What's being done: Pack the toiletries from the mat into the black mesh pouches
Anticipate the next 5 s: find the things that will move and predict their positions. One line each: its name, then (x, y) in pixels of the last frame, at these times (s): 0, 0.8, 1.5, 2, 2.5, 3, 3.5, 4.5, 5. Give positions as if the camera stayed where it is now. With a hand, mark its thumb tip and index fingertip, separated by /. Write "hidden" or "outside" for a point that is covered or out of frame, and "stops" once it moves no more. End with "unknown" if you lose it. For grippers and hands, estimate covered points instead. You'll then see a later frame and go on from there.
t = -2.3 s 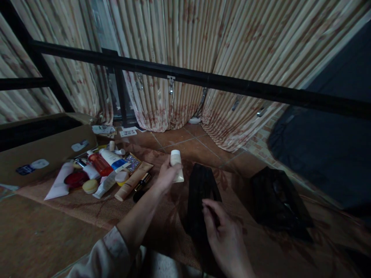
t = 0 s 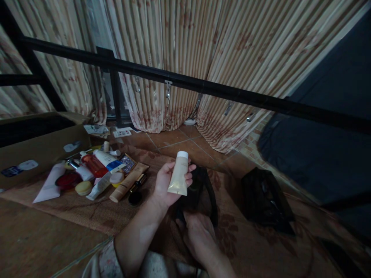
cream tube with white cap: (179, 174) (178, 164) (182, 167) (187, 169) (190, 172) (190, 177) (190, 182) (190, 188) (191, 189)
left hand: (178, 164)/(190, 160) (173, 158)/(184, 157) (177, 160)/(186, 157) (184, 165)/(187, 156) (195, 174)/(191, 163) (199, 176)/(192, 166) (192, 168)/(192, 167) (196, 173)/(193, 169) (194, 172)/(196, 168)

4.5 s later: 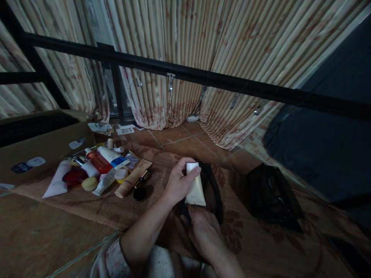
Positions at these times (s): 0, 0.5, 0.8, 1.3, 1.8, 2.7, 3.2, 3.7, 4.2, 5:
left hand: (200, 169)/(197, 166) (199, 168)/(200, 165) (199, 168)/(200, 165) (204, 175)/(201, 166) (205, 176)/(201, 163) (202, 175)/(204, 167) (200, 174)/(202, 166) (201, 176)/(203, 166) (199, 173)/(199, 163) (202, 174)/(195, 158)

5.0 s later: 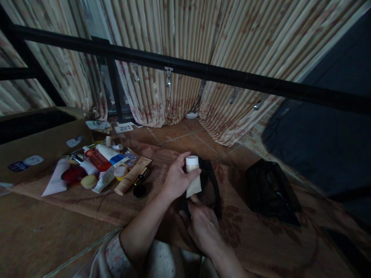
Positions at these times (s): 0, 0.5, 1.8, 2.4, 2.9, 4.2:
cream tube with white cap: (194, 176) (196, 174) (183, 168) stops
left hand: (201, 170)/(194, 154) (204, 174)/(202, 165) (179, 153)/(186, 157) (184, 159)/(186, 156) (184, 162)/(187, 158) (184, 163)/(188, 158)
right hand: (185, 213)/(181, 207) (184, 212)/(183, 212) (190, 217)/(181, 207) stops

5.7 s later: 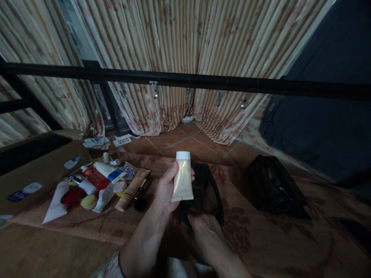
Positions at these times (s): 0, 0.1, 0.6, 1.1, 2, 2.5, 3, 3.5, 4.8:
cream tube with white cap: (183, 177) (182, 177) (181, 177) (179, 176) (172, 174) (175, 172) (183, 169) (189, 172) (190, 174)
left hand: (178, 162)/(189, 165) (178, 163)/(187, 166) (175, 162)/(188, 163) (173, 162)/(186, 160) (170, 159)/(178, 163) (176, 165)/(174, 163) (184, 177)/(181, 156) (190, 178)/(186, 155) (192, 178)/(188, 158)

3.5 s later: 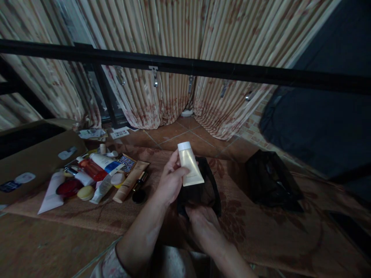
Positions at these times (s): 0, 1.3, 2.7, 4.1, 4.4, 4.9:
cream tube with white cap: (189, 164) (190, 166) (192, 169) (197, 174) stops
left hand: (191, 171)/(186, 148) (193, 171)/(189, 150) (198, 174)/(192, 152) (204, 175)/(198, 154) (204, 175)/(195, 151) (205, 176)/(203, 156)
right hand: (190, 220)/(182, 211) (188, 218)/(183, 214) (188, 217)/(181, 214) (188, 218)/(180, 209) (186, 216)/(180, 202) (188, 217)/(181, 202)

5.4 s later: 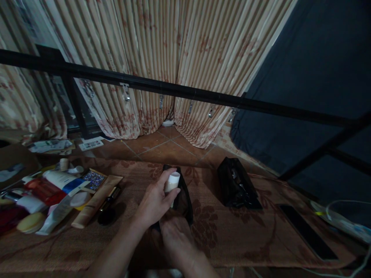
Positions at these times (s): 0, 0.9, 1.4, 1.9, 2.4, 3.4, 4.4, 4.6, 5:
left hand: (177, 190)/(177, 170) (178, 188)/(176, 170) (180, 193)/(180, 175) (175, 186)/(175, 172) (173, 188)/(171, 169) (174, 187)/(173, 170) (174, 186)/(173, 171) (174, 186)/(173, 171) (171, 181)/(172, 169)
right hand: (161, 232)/(155, 220) (158, 232)/(156, 224) (163, 234)/(158, 228) (159, 231)/(158, 226) (159, 230)/(157, 219) (158, 230)/(157, 223) stops

